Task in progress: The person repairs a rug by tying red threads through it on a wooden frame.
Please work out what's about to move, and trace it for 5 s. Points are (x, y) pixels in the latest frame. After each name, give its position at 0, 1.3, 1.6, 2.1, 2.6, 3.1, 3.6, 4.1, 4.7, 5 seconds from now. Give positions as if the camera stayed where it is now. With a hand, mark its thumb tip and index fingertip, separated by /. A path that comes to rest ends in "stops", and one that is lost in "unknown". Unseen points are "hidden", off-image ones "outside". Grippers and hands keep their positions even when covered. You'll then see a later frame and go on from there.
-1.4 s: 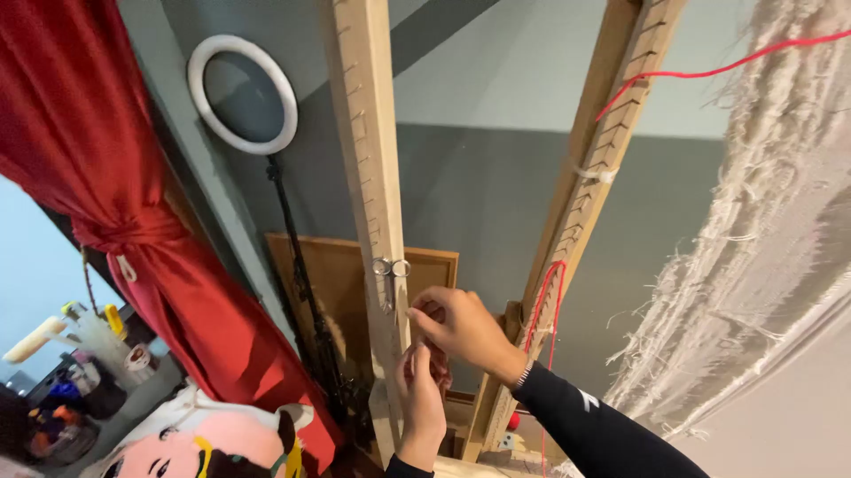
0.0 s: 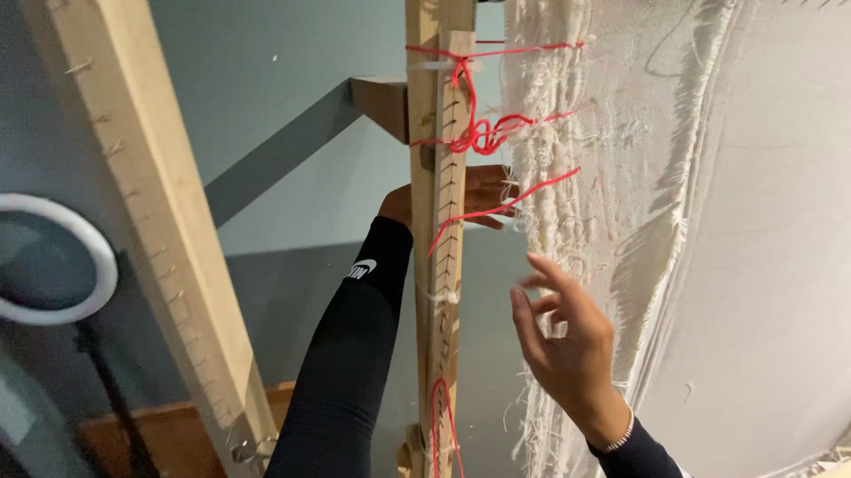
red yarn thread: (503, 208) (491, 208) (489, 201) (485, 202) (462, 210) (478, 191) (432, 194) (400, 201) (405, 190) (415, 194)
left hand: (465, 147)/(491, 149) (393, 265)/(431, 265) (463, 149)/(502, 161) (454, 155)/(493, 168) (477, 194)/(501, 197) (437, 170)/(477, 180) (384, 176)/(386, 186) (410, 220)/(406, 208) (417, 204)/(428, 197) (407, 198)/(427, 193)
right hand: (516, 302)/(534, 258) (514, 245)/(538, 198) (514, 246)/(535, 199) (500, 229)/(520, 192) (466, 216)/(467, 202) (485, 209)/(480, 188) (450, 204)/(445, 188) (428, 208)/(433, 193) (426, 215)/(435, 190) (421, 222)/(419, 206)

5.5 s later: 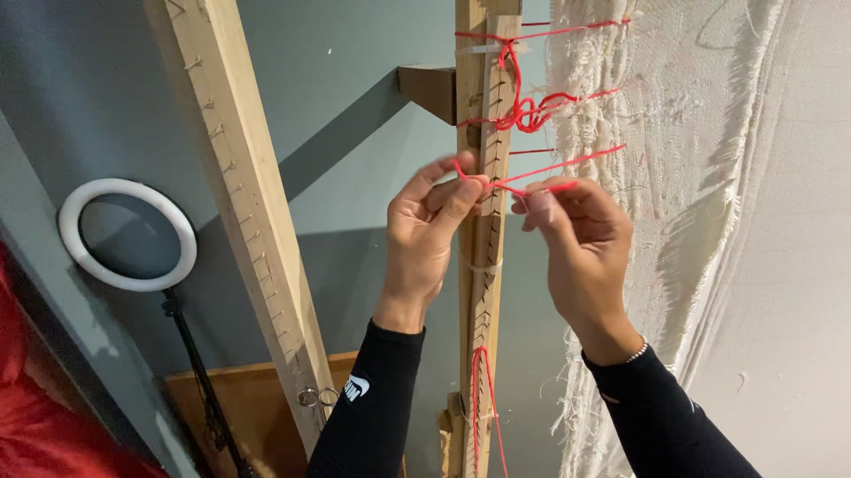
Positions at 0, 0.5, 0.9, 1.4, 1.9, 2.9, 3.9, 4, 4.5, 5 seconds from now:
red yarn thread: (503, 185) (502, 187) (494, 187) (492, 189) (493, 193) (481, 186) (487, 184) (492, 182) stops
left hand: (470, 187)/(469, 165) (455, 182)/(467, 198) (455, 198)/(450, 200) (473, 196)/(454, 196) (490, 191)/(454, 209) (427, 194)/(382, 221) (427, 169)/(448, 184) (431, 161)/(456, 181) (444, 136)/(435, 191) (447, 146)/(437, 195)
right hand: (540, 200)/(535, 194) (559, 193)/(556, 185) (558, 192)/(554, 190) (533, 202)/(528, 191) (497, 211)/(521, 210) (509, 203)/(525, 200) (509, 190)/(535, 196) (511, 191)/(534, 195) (515, 191)/(543, 194) (517, 188)/(546, 185)

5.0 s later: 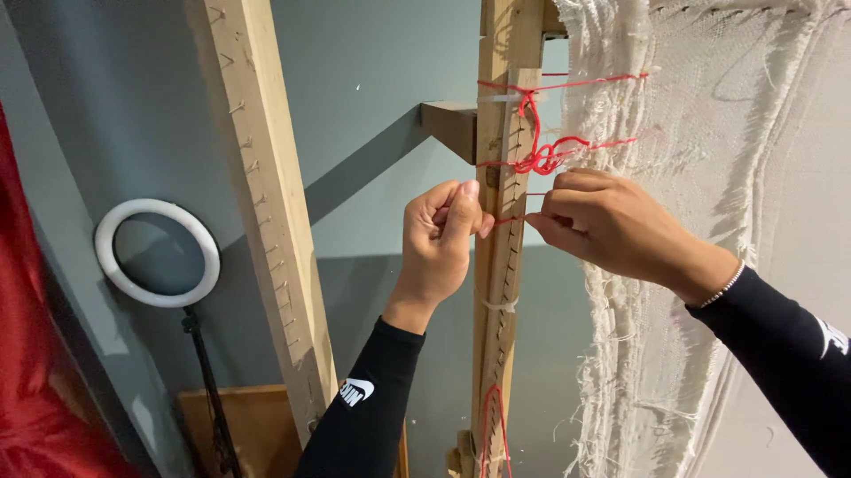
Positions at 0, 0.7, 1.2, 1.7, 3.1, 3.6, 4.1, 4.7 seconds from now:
red yarn thread: (515, 219) (518, 219) (512, 226) (505, 226) (530, 223) (530, 222) (533, 219) (519, 224)
left hand: (471, 185)/(460, 231) (495, 211)/(466, 244) (522, 239)/(478, 246) (507, 236)/(470, 237) (514, 226)/(479, 229) (498, 193)/(458, 216) (504, 169)/(498, 213) (596, 241)/(588, 234)
right hand: (537, 226)/(565, 224) (543, 226)/(551, 220) (553, 237)/(527, 218) (526, 259)/(520, 249) (534, 236)/(537, 249) (534, 232)/(539, 248) (536, 229)/(537, 249) (535, 238)/(553, 231)

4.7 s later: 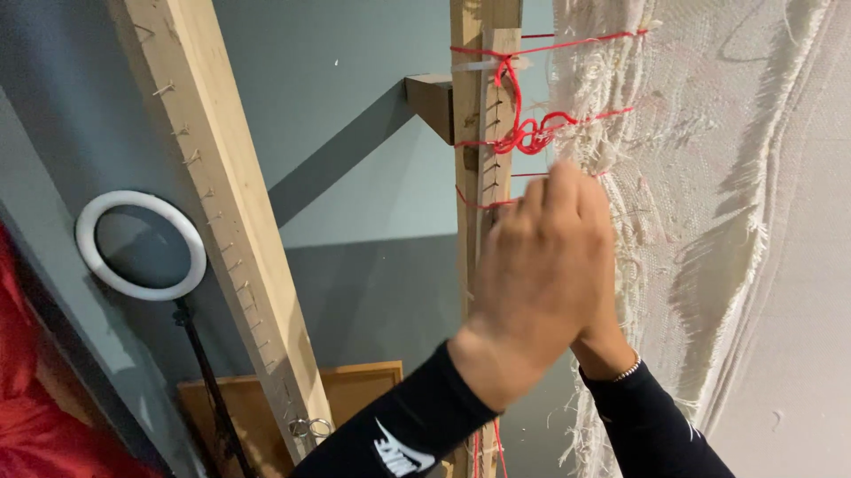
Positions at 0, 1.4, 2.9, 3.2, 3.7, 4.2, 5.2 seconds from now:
red yarn thread: (499, 204) (486, 210) (487, 209) (485, 216) (482, 214) (481, 215) (487, 208)
left hand: (583, 223)/(575, 216) (462, 216)/(435, 247) (475, 214)/(419, 240) (461, 221)/(406, 239) (464, 219)/(406, 240) (469, 218)/(417, 238) (473, 222)/(467, 213)
right hand: (517, 220)/(538, 211) (503, 214)/(502, 236) (497, 213)/(505, 244) (500, 220)/(511, 252) (497, 216)/(512, 249) (496, 217)/(509, 248) (504, 216)/(505, 252)

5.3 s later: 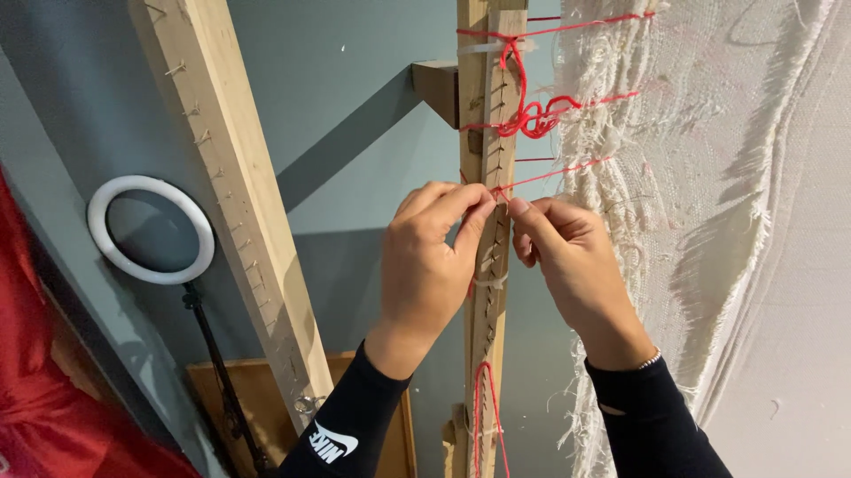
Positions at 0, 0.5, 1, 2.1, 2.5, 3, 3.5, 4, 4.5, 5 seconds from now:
left hand: (490, 205)/(484, 196) (481, 186)/(480, 191) (482, 179)/(476, 179) (476, 208)/(496, 182) (481, 203)/(484, 192) (478, 209)/(485, 190) (478, 206)/(489, 186) (475, 213)/(491, 188) (483, 193)/(482, 187) (475, 189)/(474, 197)
right hand: (521, 204)/(515, 238) (518, 193)/(525, 226) (522, 186)/(545, 191) (532, 181)/(553, 183) (543, 160)/(551, 153) (546, 193)/(535, 177) (536, 210)/(523, 191) (526, 238)/(502, 208) (528, 230)/(532, 206) (489, 244)/(481, 239)

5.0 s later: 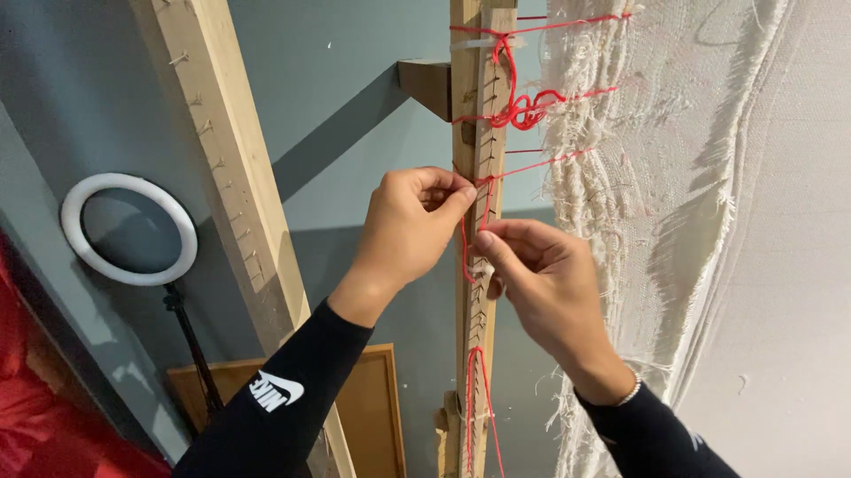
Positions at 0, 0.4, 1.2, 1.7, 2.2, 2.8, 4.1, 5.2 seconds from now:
red yarn thread: (489, 183) (486, 184) (491, 187) (487, 189) (481, 188) (470, 198) stops
right hand: (483, 239)/(474, 236) (458, 248)/(454, 251) (508, 234)/(510, 214) (512, 220)/(517, 207) (485, 202)/(489, 189) (489, 205)/(483, 195) (485, 204)/(476, 178) (489, 202)/(484, 183)

